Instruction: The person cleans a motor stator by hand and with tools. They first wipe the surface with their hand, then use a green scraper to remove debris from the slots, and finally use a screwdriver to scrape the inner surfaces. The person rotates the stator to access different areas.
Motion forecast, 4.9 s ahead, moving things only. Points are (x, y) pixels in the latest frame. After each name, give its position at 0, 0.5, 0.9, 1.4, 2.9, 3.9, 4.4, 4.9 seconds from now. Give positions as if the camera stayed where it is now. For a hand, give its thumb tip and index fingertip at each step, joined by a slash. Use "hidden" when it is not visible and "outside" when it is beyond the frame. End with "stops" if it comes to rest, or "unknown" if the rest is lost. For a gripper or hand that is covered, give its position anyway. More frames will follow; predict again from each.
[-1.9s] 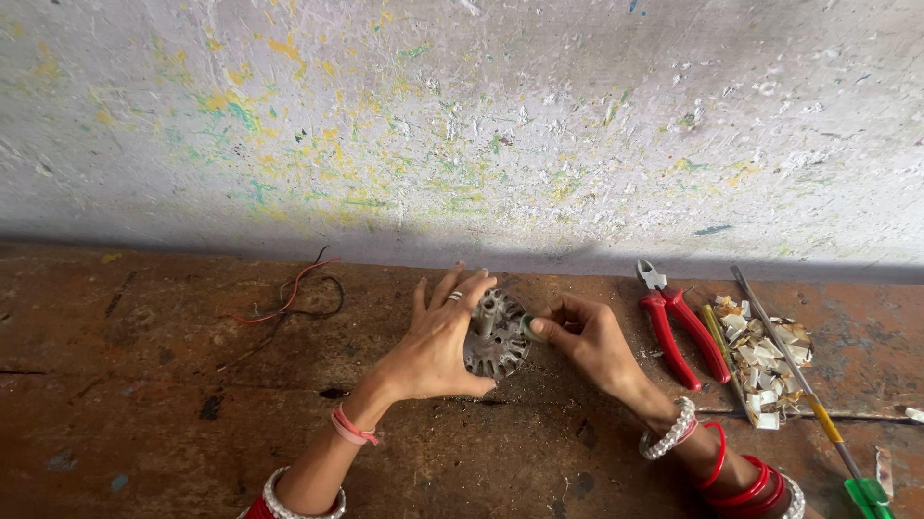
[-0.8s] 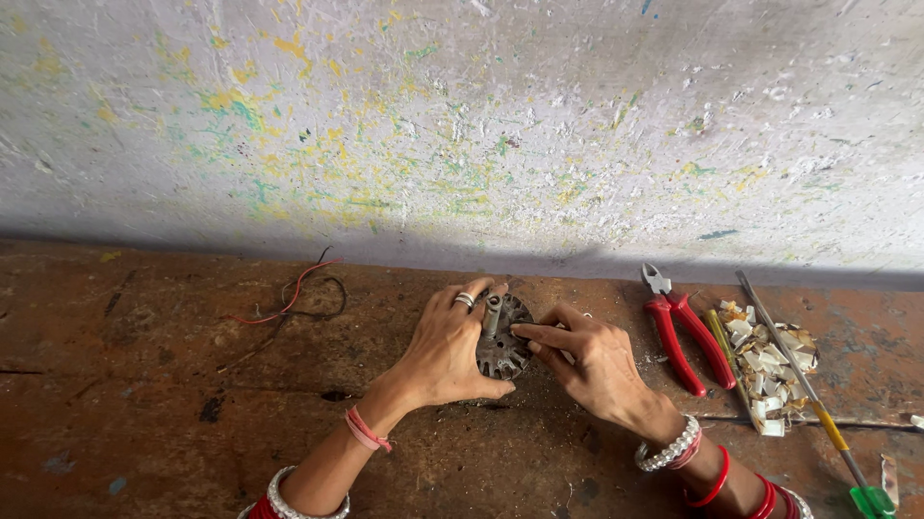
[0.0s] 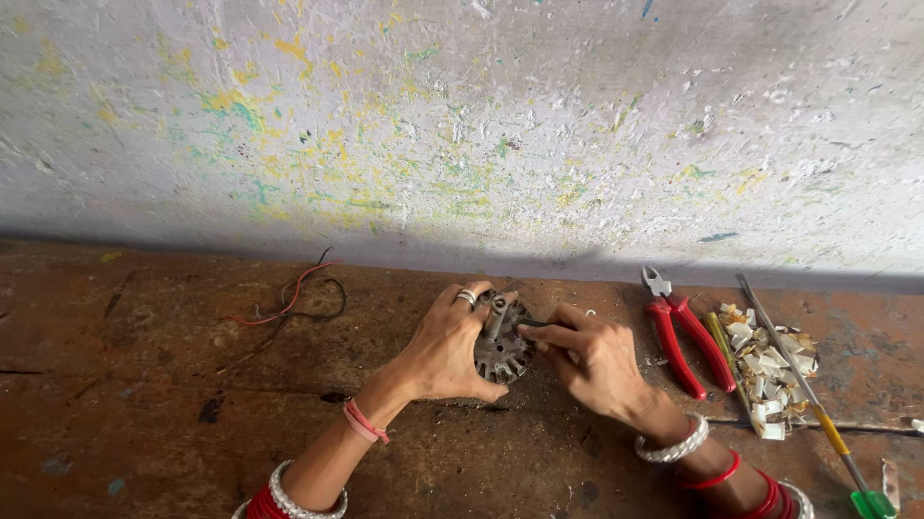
green scraper strip: (531, 326) (540, 313) (548, 302) (540, 331) (541, 295) (528, 307) (516, 310) (516, 302)
left hand: (500, 402)/(508, 297) (496, 400)/(501, 295) (498, 405)/(498, 291) (510, 407)/(490, 282) (480, 385)/(486, 279) (512, 399)/(480, 285) (514, 397)/(479, 279) (508, 388)/(476, 269)
right hand: (555, 351)/(522, 342) (563, 356)/(524, 343) (561, 325)/(546, 295) (539, 324)/(537, 300) (548, 305)/(544, 282) (529, 327)/(532, 269) (529, 322)/(528, 284) (493, 365)/(498, 294)

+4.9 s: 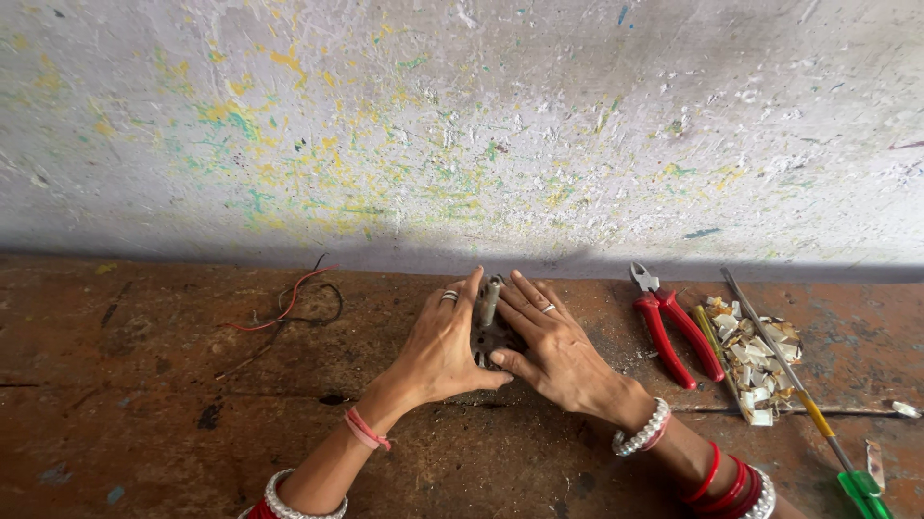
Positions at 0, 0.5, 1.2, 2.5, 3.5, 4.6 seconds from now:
green scraper strip: (511, 301) (508, 295) hidden hidden (535, 290) (535, 300)
left hand: (505, 387)/(471, 271) (499, 397)/(480, 275) (498, 396)/(483, 276) (490, 397)/(487, 273) (485, 406)/(488, 286) (500, 344)/(494, 320)
right hand: (490, 364)/(493, 294) (537, 324)/(517, 300) (547, 333)/(519, 302) (528, 325)/(506, 314) (553, 300)/(550, 272) (540, 305)/(544, 300)

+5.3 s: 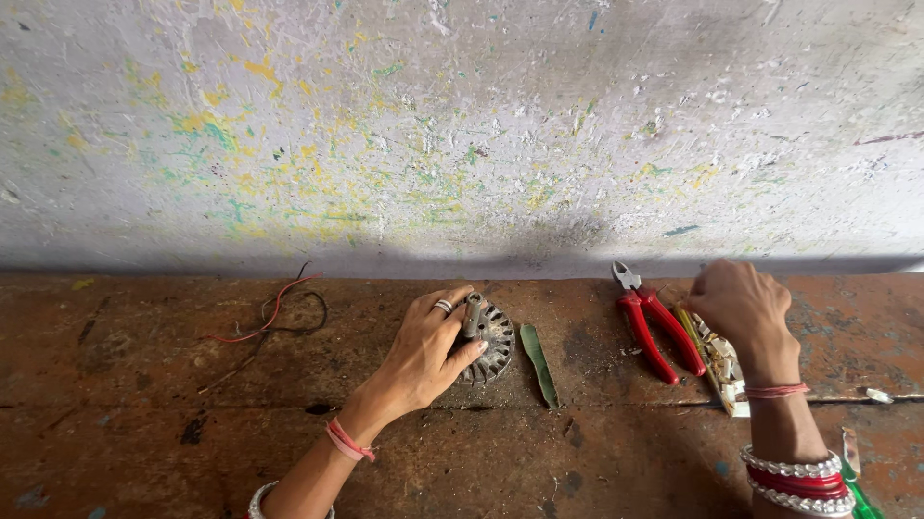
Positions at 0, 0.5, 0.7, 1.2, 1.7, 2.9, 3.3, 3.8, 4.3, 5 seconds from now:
small yellow-handled screwdriver: (703, 356) (698, 328) (656, 287) (571, 310) (561, 376) (550, 376) (546, 380) (541, 379) (547, 377) (551, 372)
left hand: (481, 347)/(473, 313) (496, 403)/(469, 301) stops
right hand: (677, 300)/(690, 307) (689, 280)/(704, 290) (690, 241)/(677, 248) (563, 308)/(556, 303) (534, 355)/(539, 353) (521, 359)/(526, 368) (517, 363)/(515, 370) (517, 357)/(523, 361) (523, 356)/(526, 360) (523, 350)/(528, 353)

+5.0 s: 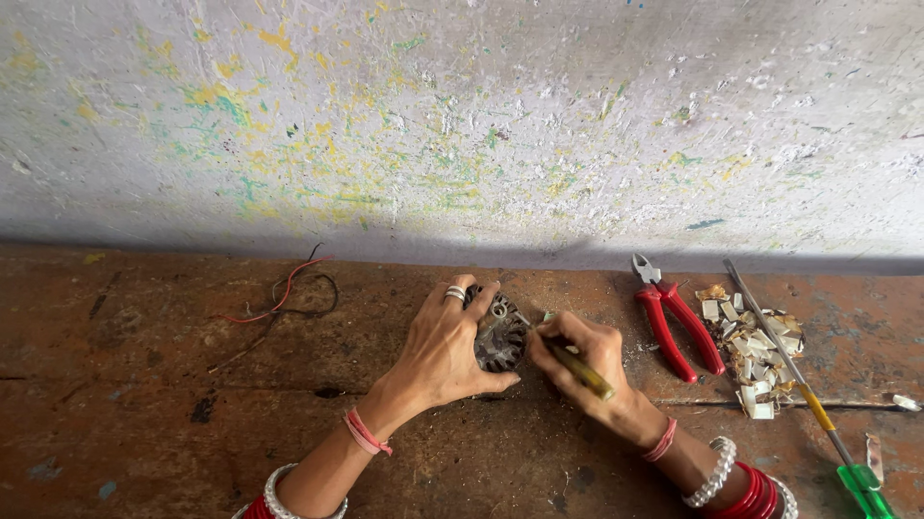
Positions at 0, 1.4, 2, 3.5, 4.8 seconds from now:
small yellow-handled screwdriver: (572, 362) (564, 352) (562, 347) (550, 383) (554, 372)
left hand: (512, 387)/(486, 282) (509, 380)/(484, 281) (499, 362)/(469, 283) (514, 359)/(505, 296) (513, 360)/(506, 294)
right hand: (541, 338)/(545, 342) (528, 335)/(533, 336) (531, 334)/(537, 328) (530, 367)/(530, 356) (531, 369)/(538, 357)

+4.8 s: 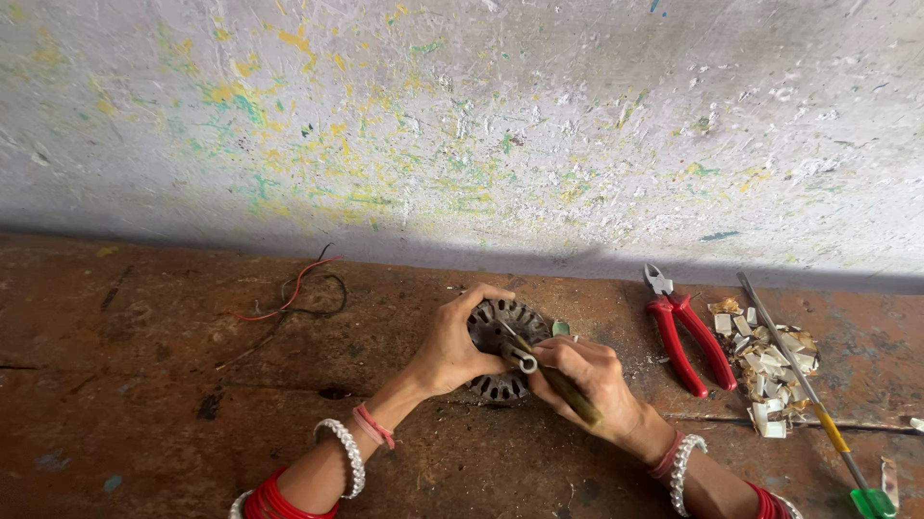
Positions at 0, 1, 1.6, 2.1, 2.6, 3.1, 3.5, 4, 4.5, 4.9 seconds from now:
small yellow-handled screwdriver: (557, 379) (563, 388) (560, 382) (557, 377) (557, 370) (555, 362) (559, 368) (569, 396) (565, 402) (561, 392)
right hand: (534, 375)/(541, 364) (542, 368)/(545, 365) (535, 380)/(539, 363) (532, 372)/(536, 361) (533, 364)/(533, 346) (529, 357)/(531, 339) (532, 359)/(534, 346) (542, 383)/(552, 386) (542, 371)/(549, 387) (537, 378)/(545, 380)

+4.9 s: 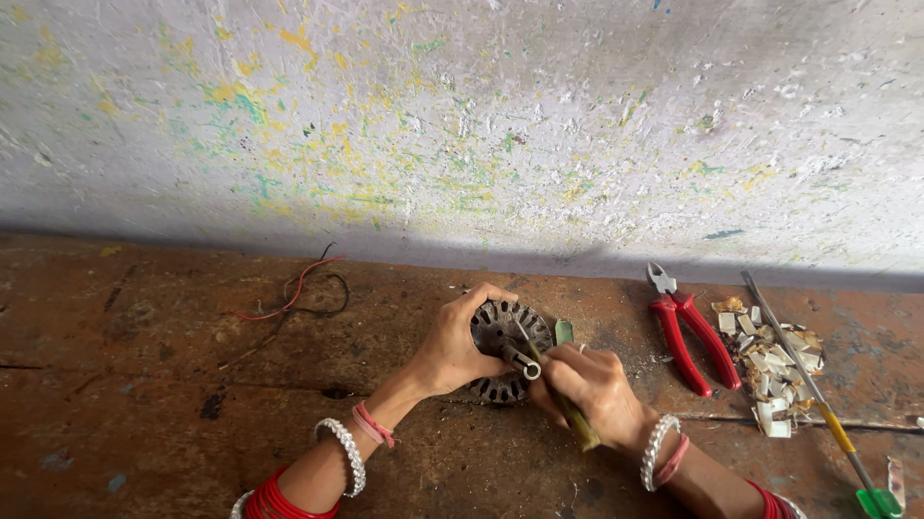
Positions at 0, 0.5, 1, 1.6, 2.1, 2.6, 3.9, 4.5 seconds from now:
small yellow-handled screwdriver: (563, 395) (562, 392) (561, 396) (559, 380) (557, 389) (556, 392) (559, 372) (566, 379)
right hand: (539, 381)/(547, 382) (539, 366)/(538, 365) (543, 380)/(553, 379) (539, 368)/(546, 366) (532, 373)/(526, 367) (529, 382)/(533, 375) (540, 363)/(547, 361) (544, 367)/(551, 370)

